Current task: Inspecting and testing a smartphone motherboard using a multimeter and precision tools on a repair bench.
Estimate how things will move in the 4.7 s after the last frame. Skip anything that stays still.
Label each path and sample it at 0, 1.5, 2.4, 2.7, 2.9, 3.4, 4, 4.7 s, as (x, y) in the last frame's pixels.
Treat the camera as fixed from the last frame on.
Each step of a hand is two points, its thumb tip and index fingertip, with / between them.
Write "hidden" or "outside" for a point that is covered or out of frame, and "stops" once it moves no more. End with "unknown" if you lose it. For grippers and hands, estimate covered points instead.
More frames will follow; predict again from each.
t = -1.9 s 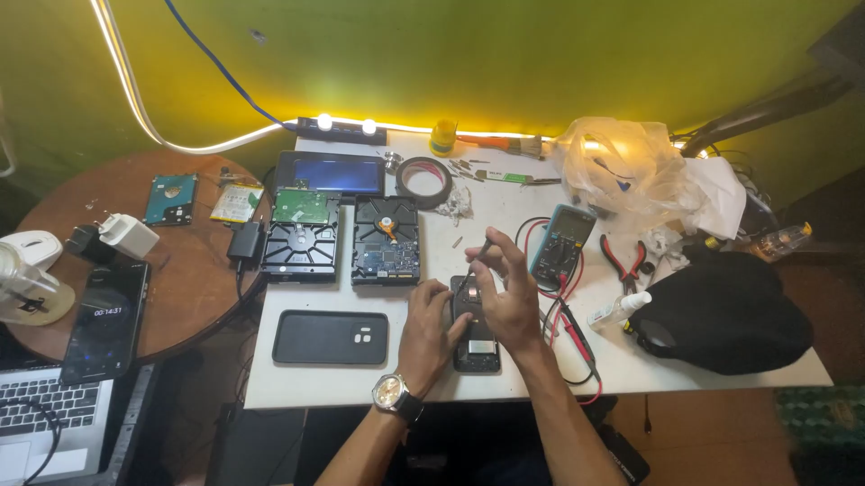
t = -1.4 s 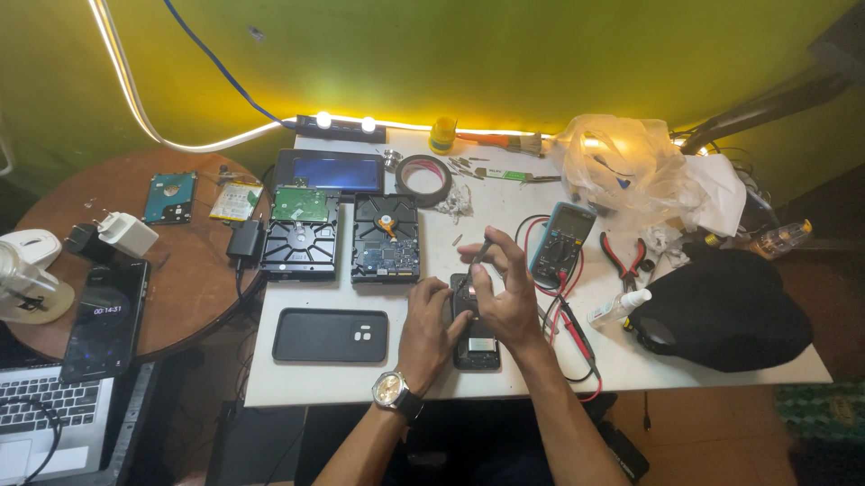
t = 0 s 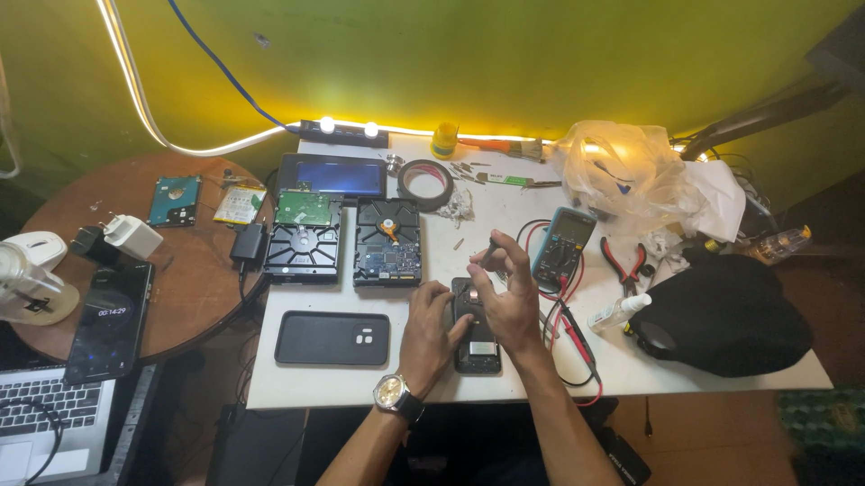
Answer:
black precision screwdriver: (482, 259) (494, 253) (477, 257) (482, 254) (473, 249) stops
right hand: (475, 270)/(496, 229) (491, 257)/(523, 222) (470, 264)/(491, 229) (471, 259)/(498, 226) (463, 253)/(486, 219) (465, 252)/(478, 212) (459, 262)/(481, 226) (474, 253)/(489, 213)

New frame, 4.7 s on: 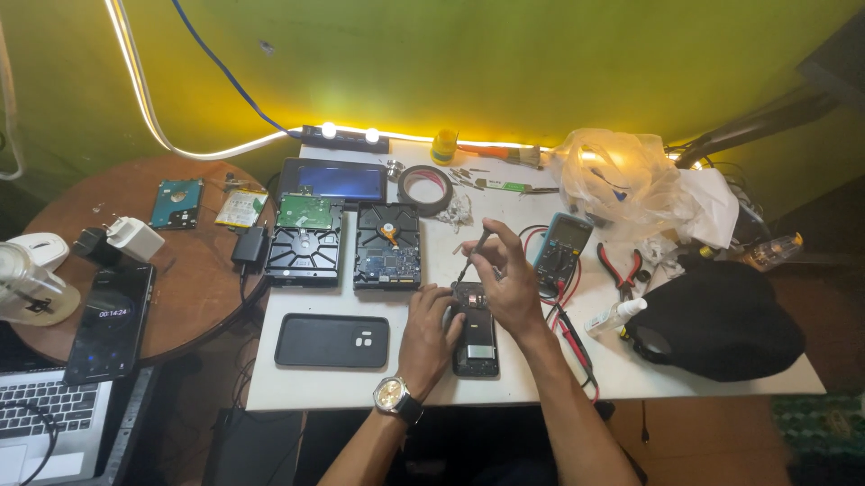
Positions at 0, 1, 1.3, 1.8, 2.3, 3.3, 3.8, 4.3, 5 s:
black precision screwdriver: (473, 254) (467, 254) (471, 253) (472, 254) (472, 253) (478, 253) (492, 251) (495, 281) (495, 281)
metal tweezers: hidden hidden hidden hidden hidden hidden hidden (523, 262) (512, 284)
right hand: (472, 257)/(488, 217) (463, 254)/(475, 220) (468, 253)/(487, 218) (476, 254)/(487, 216) (466, 258)/(487, 219) (475, 255)/(496, 217) (489, 256)/(519, 215) (515, 274)/(528, 255) (518, 298)/(519, 284)

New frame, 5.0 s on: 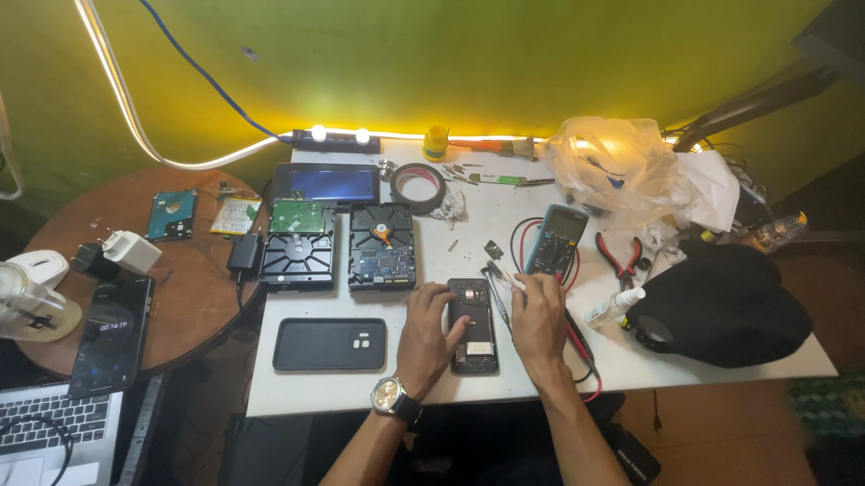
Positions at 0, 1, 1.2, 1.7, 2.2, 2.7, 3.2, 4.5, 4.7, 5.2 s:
metal tweezers: (510, 278) (481, 291) (480, 290) (480, 288) (479, 288) (475, 288) stops
right hand: (517, 291)/(517, 277) (492, 296)/(482, 290) (492, 295)/(481, 289) (491, 293)/(479, 289) (492, 294)/(482, 290) (492, 291)/(478, 289) (492, 294)/(478, 290) (484, 301)/(477, 296) stops

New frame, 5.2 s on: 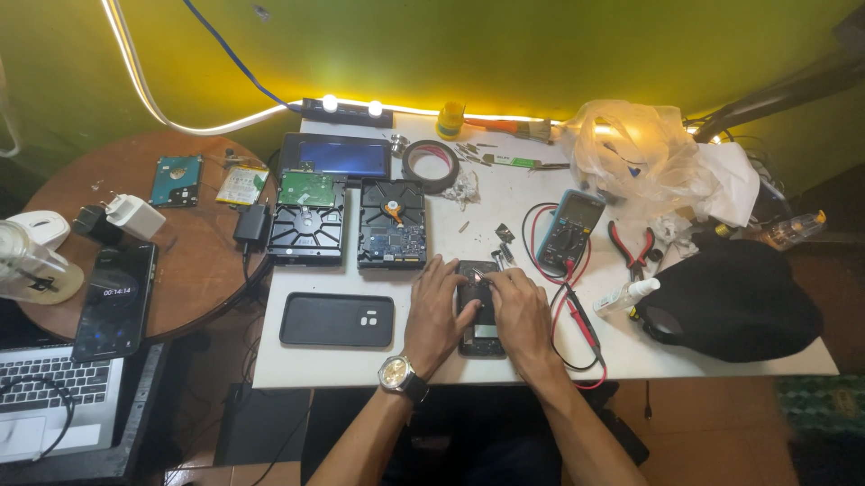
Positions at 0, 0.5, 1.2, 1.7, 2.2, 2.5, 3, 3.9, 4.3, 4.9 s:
metal tweezers: (484, 278) (483, 277) (499, 248) (492, 243) (476, 273) (475, 275) (473, 275) (494, 240) (482, 286) (479, 288)
right hand: (494, 285)/(486, 277) (494, 283)/(484, 276) (504, 252)/(498, 247) (500, 249)/(496, 241) (482, 276)/(478, 272) (483, 279)/(479, 274) (480, 277)/(474, 273) (500, 243)/(496, 240) (489, 290)/(483, 284) (485, 289)/(479, 284)

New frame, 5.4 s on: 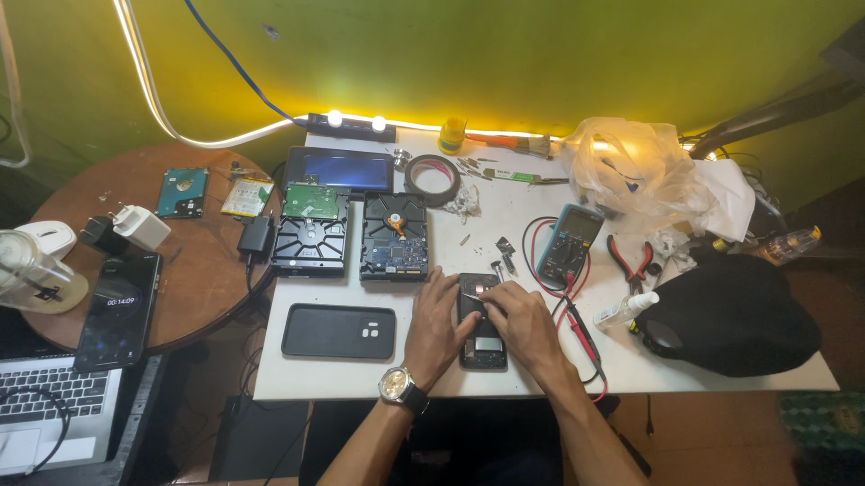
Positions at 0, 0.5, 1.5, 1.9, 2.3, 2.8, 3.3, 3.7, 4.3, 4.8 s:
metal tweezers: (478, 298) (507, 260) (496, 302) (489, 305) stops
right hand: (487, 301)/(480, 296) (510, 262)/(504, 259) (499, 308)/(492, 301) (495, 306)/(491, 303) stops

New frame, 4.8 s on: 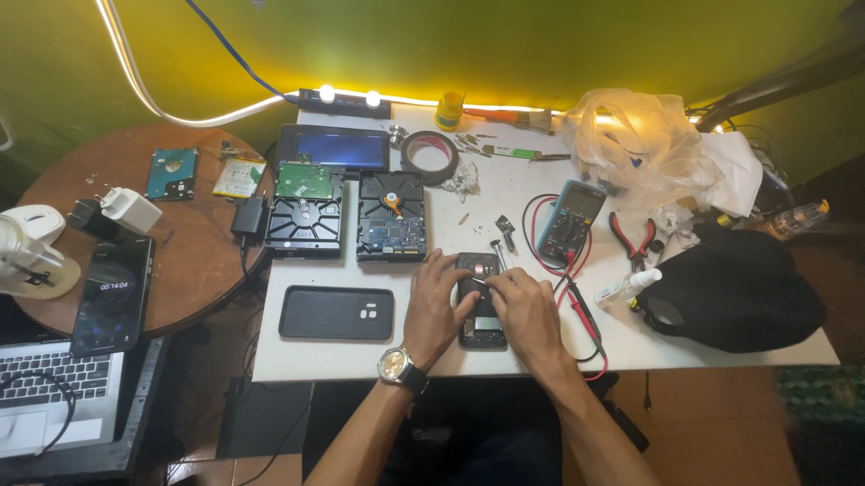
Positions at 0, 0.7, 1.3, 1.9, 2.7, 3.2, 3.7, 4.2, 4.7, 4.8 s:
metal tweezers: (484, 282) (484, 285) (482, 283) (485, 281) (496, 241) (492, 234) (491, 232) (509, 276) (520, 269) (521, 267)
right hand: (491, 287)/(484, 282) (493, 290)/(487, 284) (491, 288)/(482, 282) (490, 292)/(481, 283) (504, 246)/(498, 241) (500, 235)/(492, 230) (499, 237)/(492, 230) (511, 287)/(509, 271) (532, 291)/(527, 280) (533, 288)/(529, 276)

